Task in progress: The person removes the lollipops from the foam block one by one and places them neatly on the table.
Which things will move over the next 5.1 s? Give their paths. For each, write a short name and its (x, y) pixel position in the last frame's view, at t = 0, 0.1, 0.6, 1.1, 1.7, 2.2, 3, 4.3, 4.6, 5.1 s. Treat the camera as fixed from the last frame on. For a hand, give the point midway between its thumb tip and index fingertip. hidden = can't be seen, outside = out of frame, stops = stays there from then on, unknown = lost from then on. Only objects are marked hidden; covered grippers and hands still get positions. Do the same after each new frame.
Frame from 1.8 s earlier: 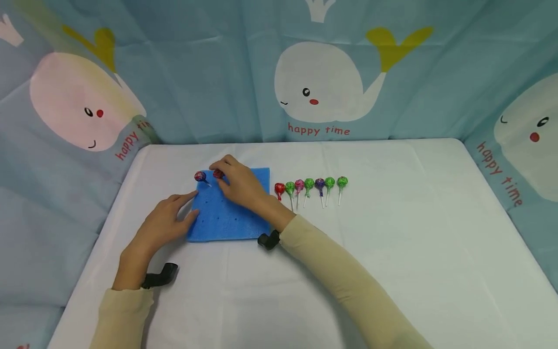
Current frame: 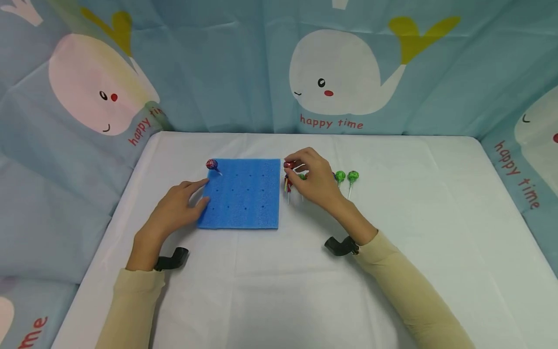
dark red lollipop with yellow stick: (288, 168) (296, 169) (322, 170) (341, 172) (359, 175) (363, 177) (362, 177) stops
right hand: (281, 166) (290, 167) (317, 169) (338, 170) (355, 172) (359, 173) (357, 175) (358, 178) (357, 177) (348, 173)

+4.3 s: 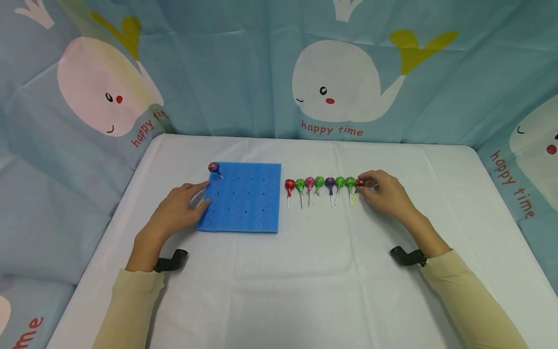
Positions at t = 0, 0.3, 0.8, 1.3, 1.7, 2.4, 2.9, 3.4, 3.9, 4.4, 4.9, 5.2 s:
right hand: (357, 184) (356, 182) (348, 178) (327, 174) (305, 172) (267, 169) (239, 170) (208, 169) (201, 166) (204, 169) stops

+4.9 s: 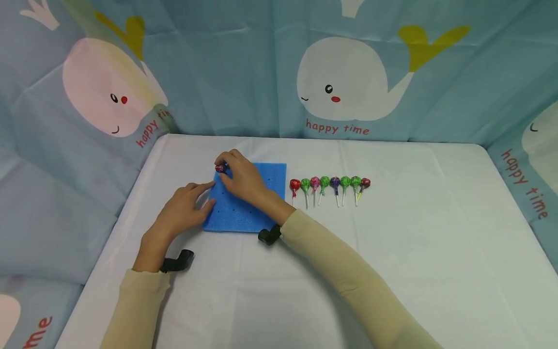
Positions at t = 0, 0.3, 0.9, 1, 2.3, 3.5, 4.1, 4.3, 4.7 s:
blue-purple lollipop with red label: (221, 169) (220, 170) (220, 166) (221, 166) (280, 179) (333, 180) (352, 178) (355, 179) (363, 176)
right hand: (210, 169) (209, 169) (210, 165) (211, 166) (272, 178) (327, 180) (347, 177) (350, 178) (358, 173)

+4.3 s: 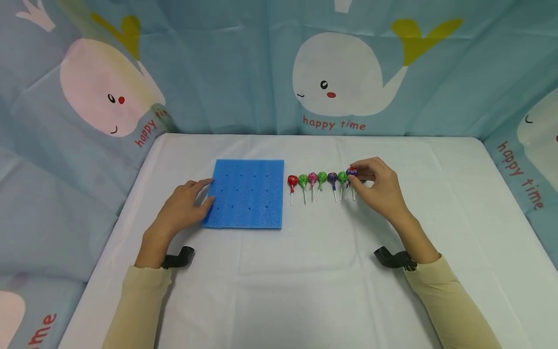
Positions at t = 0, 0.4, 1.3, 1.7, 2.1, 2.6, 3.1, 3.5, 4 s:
blue-purple lollipop with red label: (351, 174) (359, 171) (375, 172) (377, 176) (375, 178) stops
right hand: (346, 173) (354, 169) (370, 171) stops

